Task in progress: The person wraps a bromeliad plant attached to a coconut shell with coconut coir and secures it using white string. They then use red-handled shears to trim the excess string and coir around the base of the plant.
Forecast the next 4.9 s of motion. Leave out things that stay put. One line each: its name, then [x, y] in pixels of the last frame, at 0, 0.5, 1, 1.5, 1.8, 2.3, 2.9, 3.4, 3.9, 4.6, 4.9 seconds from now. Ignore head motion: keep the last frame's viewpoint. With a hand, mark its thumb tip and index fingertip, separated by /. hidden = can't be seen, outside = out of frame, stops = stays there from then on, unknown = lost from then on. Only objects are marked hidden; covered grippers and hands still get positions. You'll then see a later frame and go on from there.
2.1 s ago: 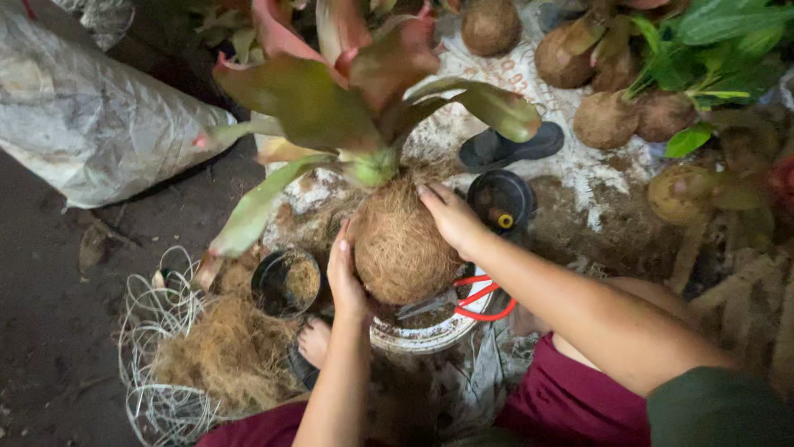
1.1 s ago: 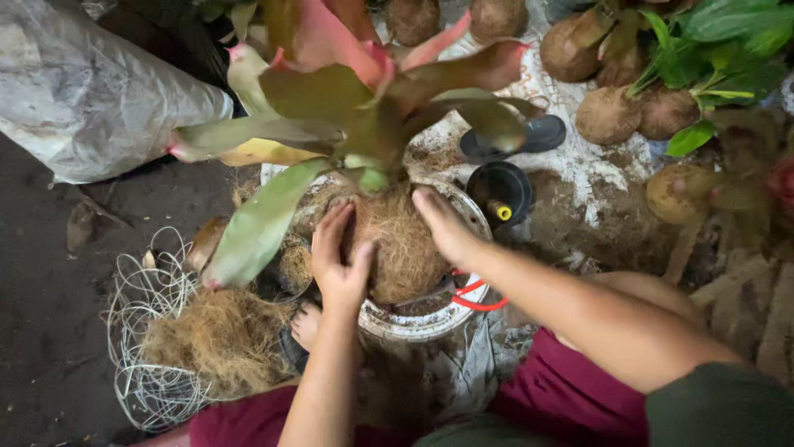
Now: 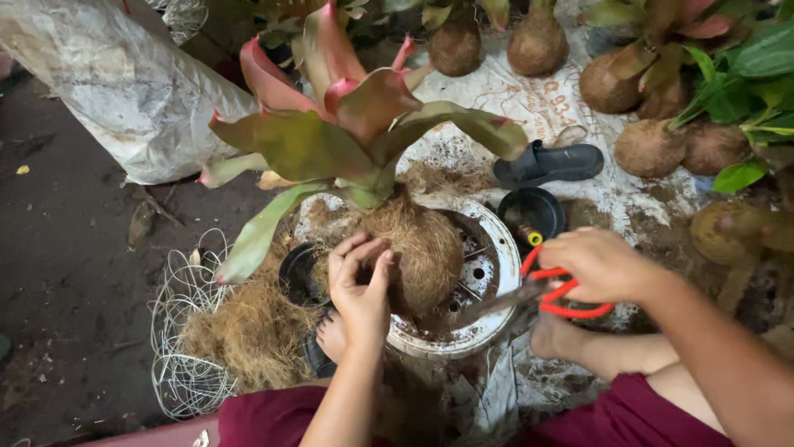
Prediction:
red-handled shears: [527, 293] [491, 296] [469, 294] [510, 265] [521, 262] [521, 283] [502, 277] [499, 279] [501, 270] [491, 267] [494, 258]
left hand: [388, 255]/[378, 244] [379, 256]/[377, 252] [388, 264]/[386, 261] [315, 273]/[332, 250] [411, 258]/[376, 231] [372, 246]/[356, 223] [371, 248]/[356, 227] [364, 243]/[353, 225] [362, 236]/[350, 222] [357, 229]/[353, 218] [357, 229]/[349, 220]
right hand: [560, 292]/[551, 271] [502, 326]/[495, 322] [479, 296]/[490, 329] [517, 269]/[513, 284] [516, 280]/[526, 275] [515, 298]/[532, 288] [501, 291]/[505, 287] [493, 290]/[504, 298] [497, 290]/[513, 288] [487, 295]/[510, 260] [486, 286]/[510, 246]

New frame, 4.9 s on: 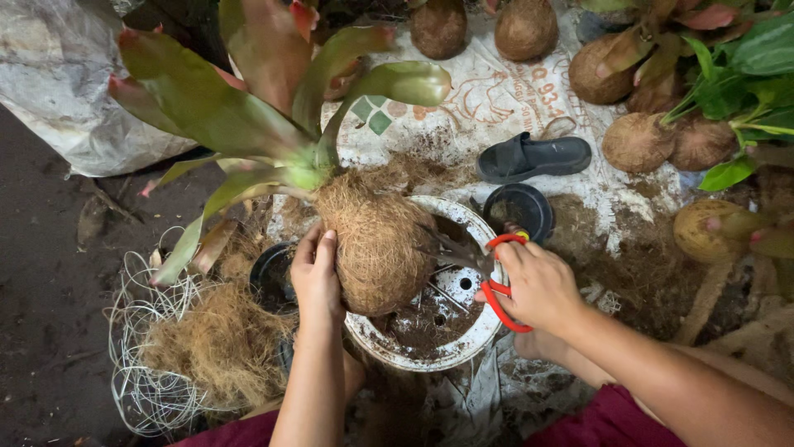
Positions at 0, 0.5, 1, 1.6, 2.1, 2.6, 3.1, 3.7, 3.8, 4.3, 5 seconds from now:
bromeliad with coir-wrapped root ball: [370, 236] [374, 238] [375, 238] [377, 237] [379, 238] [393, 242] [395, 244] [402, 241] [404, 240] [406, 239] [413, 239]
red-handled shears: [483, 266] [475, 259] [480, 258] [480, 256] [481, 246] [486, 255] [490, 260] [504, 260] [500, 260] [503, 257] [497, 255]
left hand: [329, 234]/[320, 223] [336, 237]/[324, 221] [336, 237]/[321, 223] [336, 235]/[327, 220] [345, 239]/[328, 221] [368, 244]/[342, 222] [342, 239]/[343, 215] [343, 243]/[347, 217] [346, 245]/[350, 217] [348, 246]/[353, 217] [347, 252]/[357, 216]
right hand: [473, 296]/[499, 251] [471, 291]/[496, 252] [477, 291]/[501, 252] [476, 290]/[501, 249] [481, 278]/[502, 235] [488, 286]/[505, 247] [488, 292]/[508, 249] [518, 287]/[518, 237] [514, 289]/[516, 240] [519, 279]/[527, 246] [517, 279]/[520, 244]

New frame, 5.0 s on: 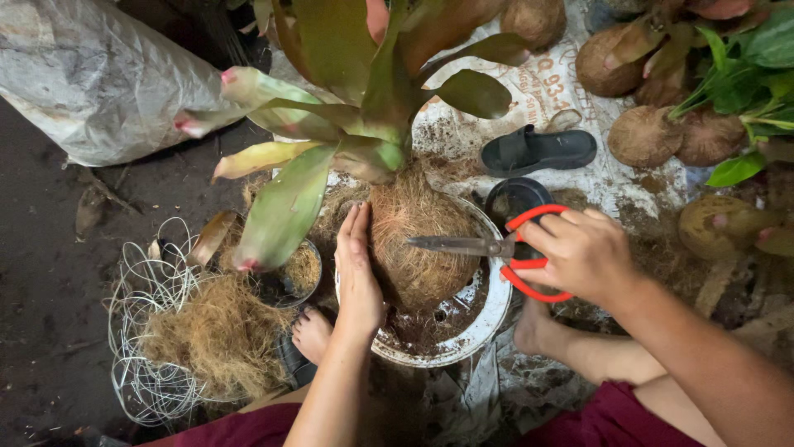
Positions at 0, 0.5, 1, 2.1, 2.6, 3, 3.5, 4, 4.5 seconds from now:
bromeliad with coir-wrapped root ball: [419, 231] [419, 230] [419, 228] [425, 228] [429, 227] [432, 227] [427, 218] [422, 210] [423, 211]
red-handled shears: [502, 248] [511, 230] [512, 226] [499, 236] [508, 225] [502, 234] [530, 242] [529, 234] [521, 239]
left hand: [352, 243]/[362, 207] [353, 241]/[364, 208] [352, 239]/[364, 208] [360, 250]/[359, 213] [373, 242]/[375, 209] [406, 254]/[381, 209] [408, 246]/[369, 196] [403, 238]/[364, 195] [406, 239]/[364, 195]
right hand: [522, 273]/[527, 237] [521, 261]/[532, 220] [520, 256]/[534, 217] [514, 266]/[520, 221] [520, 255]/[533, 217] [518, 257]/[528, 222] [535, 266]/[550, 218] [531, 255]/[555, 223] [536, 257]/[552, 225]

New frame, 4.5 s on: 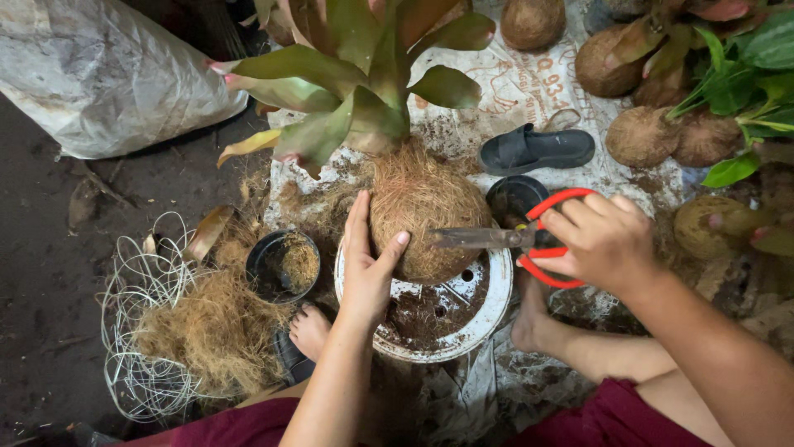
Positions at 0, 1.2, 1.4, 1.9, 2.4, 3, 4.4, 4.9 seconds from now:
bromeliad with coir-wrapped root ball: [424, 207] [426, 206] [425, 206] [426, 207] [431, 209] [446, 214] [434, 212] [427, 219]
red-handled shears: [522, 237] [525, 231] [520, 231] [519, 224] [532, 216] [530, 222] [528, 221] [518, 228]
left hand: [407, 236]/[366, 191] [405, 237]/[365, 193] [401, 235]/[364, 192] [406, 238]/[367, 194] [431, 261]/[373, 191] [450, 272]/[380, 195] [433, 269]/[377, 198] [415, 274]/[374, 196]
right hand: [537, 255]/[553, 224] [533, 259]/[545, 213] [534, 256]/[547, 223] [528, 253]/[541, 209] [536, 247]/[552, 200] [540, 247]/[555, 212] [535, 248]/[554, 212] [530, 257]/[539, 216]

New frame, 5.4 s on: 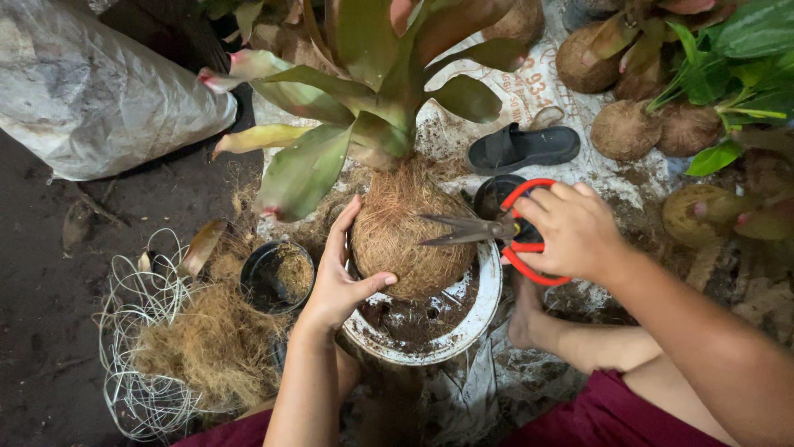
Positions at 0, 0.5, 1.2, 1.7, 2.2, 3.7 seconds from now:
bromeliad with coir-wrapped root ball: [409, 223] [408, 227] [402, 230] [397, 229] [394, 225] [420, 260]
red-handled shears: [504, 230] [501, 228] [494, 237] [494, 244] [497, 248] [501, 249]
left hand: [398, 283]/[359, 201] [390, 285]/[360, 202] [376, 286]/[348, 204] [370, 283]/[345, 203] [367, 280]/[342, 201] [372, 287]/[373, 241]
right hand: [517, 257]/[519, 210] [511, 254]/[527, 220] [506, 262]/[517, 227] [507, 265]/[514, 229] [507, 265]/[517, 227] [491, 283]/[505, 233]

